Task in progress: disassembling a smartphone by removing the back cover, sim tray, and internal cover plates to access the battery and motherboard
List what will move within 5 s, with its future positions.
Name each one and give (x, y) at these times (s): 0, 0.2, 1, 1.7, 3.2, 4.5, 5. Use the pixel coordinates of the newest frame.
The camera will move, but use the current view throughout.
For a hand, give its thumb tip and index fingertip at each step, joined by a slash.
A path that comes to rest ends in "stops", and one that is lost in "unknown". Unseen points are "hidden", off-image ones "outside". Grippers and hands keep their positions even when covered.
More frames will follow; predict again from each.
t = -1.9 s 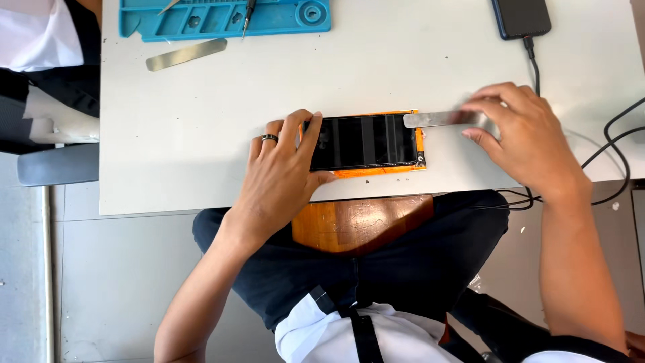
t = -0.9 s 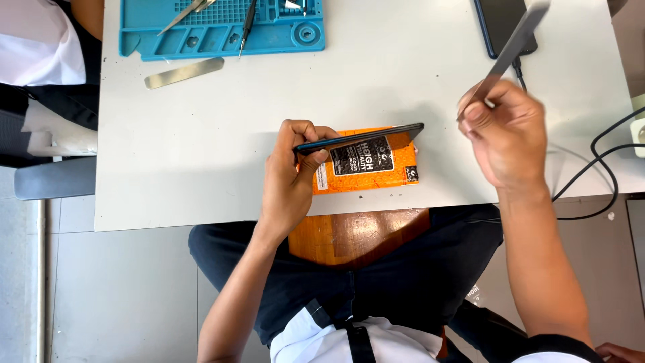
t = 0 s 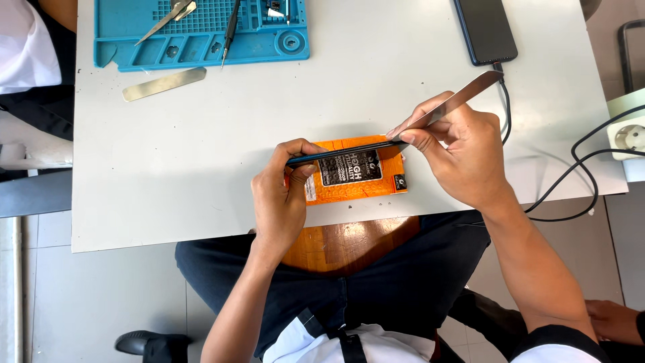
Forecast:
flat steel pry tool with markings: (446, 105) (444, 106) (435, 123) (418, 153) (352, 105) stops
right hand: (402, 131)/(413, 123) (401, 131)/(412, 125) (400, 139)/(424, 153) (394, 141)/(401, 148) (276, 15)/(284, 21) (414, 130)/(412, 128) (415, 137)/(415, 134)

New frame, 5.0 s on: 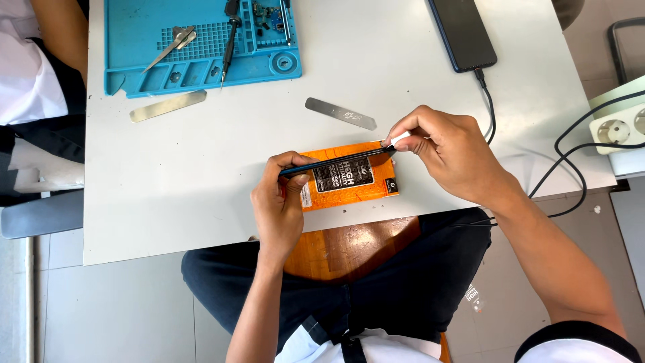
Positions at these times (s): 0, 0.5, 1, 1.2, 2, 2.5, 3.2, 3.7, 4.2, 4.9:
black smartphone with blue frame: (339, 160) (338, 161) (338, 159) (339, 159) (337, 163) (337, 160) (315, 132) (311, 129) (310, 135) (286, 121)
SIM ejector pin with white handle: (400, 138) (397, 144) (388, 145) (415, 108) (392, 141) (386, 146) (395, 126) (360, 159) (355, 161) (409, 150)
left hand: (298, 172)/(302, 167) (300, 171)/(304, 167) (297, 169)/(301, 165) (297, 174)/(304, 163) (299, 171)/(305, 166) (300, 171)/(304, 165) (285, 92)/(283, 78) (297, 81)/(312, 48) (294, 88)/(306, 67) (259, 78)/(273, 40)
right hand: (397, 139)/(397, 136) (387, 151)/(395, 146) (384, 145)/(394, 146) (407, 109)/(408, 107) (391, 141)/(394, 141) (388, 149)/(390, 151) (391, 128)/(386, 127) (363, 152)/(376, 169) (363, 157)/(372, 169) (414, 142)/(416, 160)

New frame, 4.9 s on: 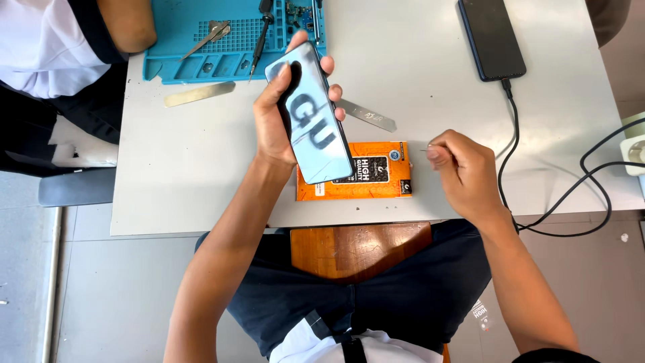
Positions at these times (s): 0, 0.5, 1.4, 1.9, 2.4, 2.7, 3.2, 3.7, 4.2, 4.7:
black smartphone with blue frame: (310, 113) (313, 117) (308, 124) (308, 136) (307, 138) (287, 149) (183, 189) (302, 139) (302, 152) (302, 152)
flat steel pry tool with markings: (364, 115) (364, 115) (358, 110) (360, 118) (341, 113) (306, 115) (236, 281) (407, 176) (422, 163) (419, 162)
SIM ejector pin with white handle: (428, 150) hidden hidden (432, 109) stops
left hand: (289, 69)/(306, 35) (291, 74)/(309, 35) (334, 166)/(321, 142) (332, 172)/(328, 145) (335, 177)/(324, 151) (322, 196)/(305, 164) (232, 248)/(207, 198) (336, 182)/(329, 156) (348, 183)/(330, 159) (350, 184)/(330, 161)
right hand: (434, 144)/(434, 163) (381, 162)/(373, 156) (377, 119)/(383, 113) (385, 120)/(385, 114) (362, 121)/(364, 122) (312, 131)/(312, 122) (231, 249)/(231, 225) (384, 178)/(387, 174) (380, 170)/(392, 173) (380, 170)/(388, 171)

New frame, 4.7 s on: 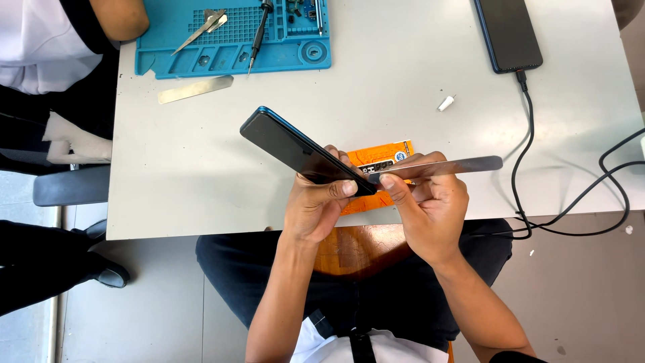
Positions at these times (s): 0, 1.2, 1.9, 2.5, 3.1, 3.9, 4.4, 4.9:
flat steel pry tool with markings: (435, 169) (435, 158) (425, 158) (392, 216) (448, 166) (438, 163) (418, 193) (385, 214)
left hand: (357, 187)/(337, 163) (367, 176)/(352, 156) (365, 169)/(347, 150) (366, 164)/(348, 149) (358, 171)/(347, 150) (355, 175)/(345, 155) (356, 173)/(348, 155) (361, 166)/(348, 147)
right hand: (390, 174)/(398, 175) (380, 167)/(397, 168) (370, 161)/(391, 168) (364, 176)/(373, 188) (392, 166)/(405, 172) (381, 168)/(395, 175) (371, 166)/(382, 178) (361, 167)/(368, 176)

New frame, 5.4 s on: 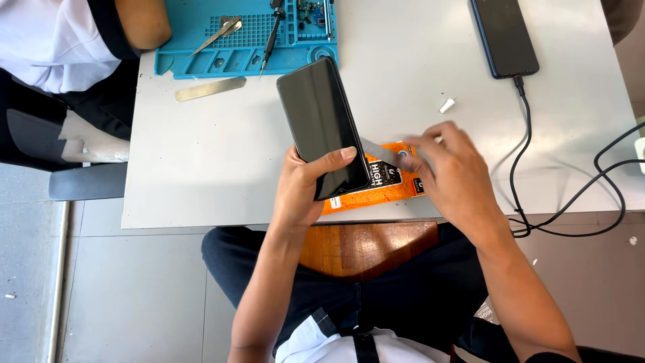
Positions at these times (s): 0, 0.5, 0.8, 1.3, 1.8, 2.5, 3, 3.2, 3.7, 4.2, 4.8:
black smartphone with blue frame: (324, 129) (338, 120) (342, 120) (346, 124) (343, 123) (345, 127) (342, 127) (343, 127) (340, 127) (325, 120) (298, 131)
flat steel pry tool with markings: (388, 156) hidden hidden hidden hidden hidden hidden hidden hidden hidden (368, 150)
small SIM card tray: hidden hidden hidden hidden hidden hidden (374, 164) (376, 164) (372, 164) (374, 162) (359, 158)
left hand: (356, 153)/(343, 141) (366, 144)/(352, 138) (367, 145)/(355, 140) (371, 150)/(355, 142) (368, 147)/(354, 141) (366, 151)/(352, 144) (364, 149)/(350, 144) (363, 149)/(350, 144) (361, 152)/(348, 145) (353, 142)/(339, 135) (330, 146)/(315, 143)
right hand: (403, 155)/(407, 143) (379, 155)/(374, 161) (374, 159)/(376, 164) (374, 163)/(373, 167) (375, 159)/(370, 172) (377, 158)/(381, 180) (377, 156)/(380, 179) (378, 155)/(383, 178) (377, 155)/(381, 177) (381, 154)/(384, 176) (370, 148)/(370, 178)

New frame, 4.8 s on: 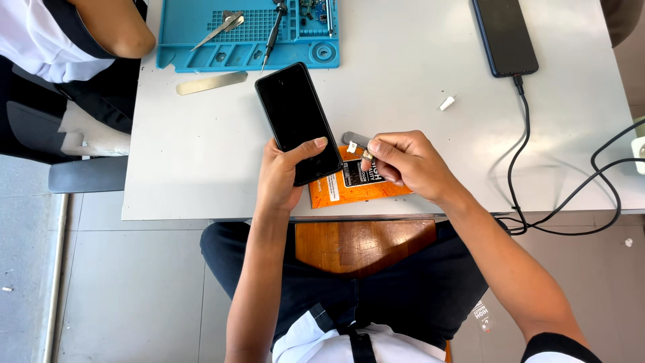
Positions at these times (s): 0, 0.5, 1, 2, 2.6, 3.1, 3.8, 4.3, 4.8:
black smartphone with blue frame: (299, 124) (298, 124) (300, 123) (354, 152) (374, 146) stops
flat steel pry tool with markings: (369, 144) (369, 143) (380, 147) (404, 144) (487, 121) (469, 115) (462, 118) (419, 181) (364, 190)
small SIM card tray: (360, 151) (363, 149) (366, 109) stops
left hand: (331, 140)/(316, 136) (330, 139)/(316, 134) (305, 128)/(296, 132) (356, 158)/(340, 139) (347, 153)/(341, 144) (344, 159)/(339, 149) stops
right hand: (371, 142)/(371, 172) (374, 139)/(371, 171) (380, 89)/(404, 91) (404, 162)/(416, 170) (468, 136)/(468, 136) (424, 130)/(432, 128) (422, 129)/(428, 128) (405, 139)/(409, 151) (350, 157)/(359, 167)

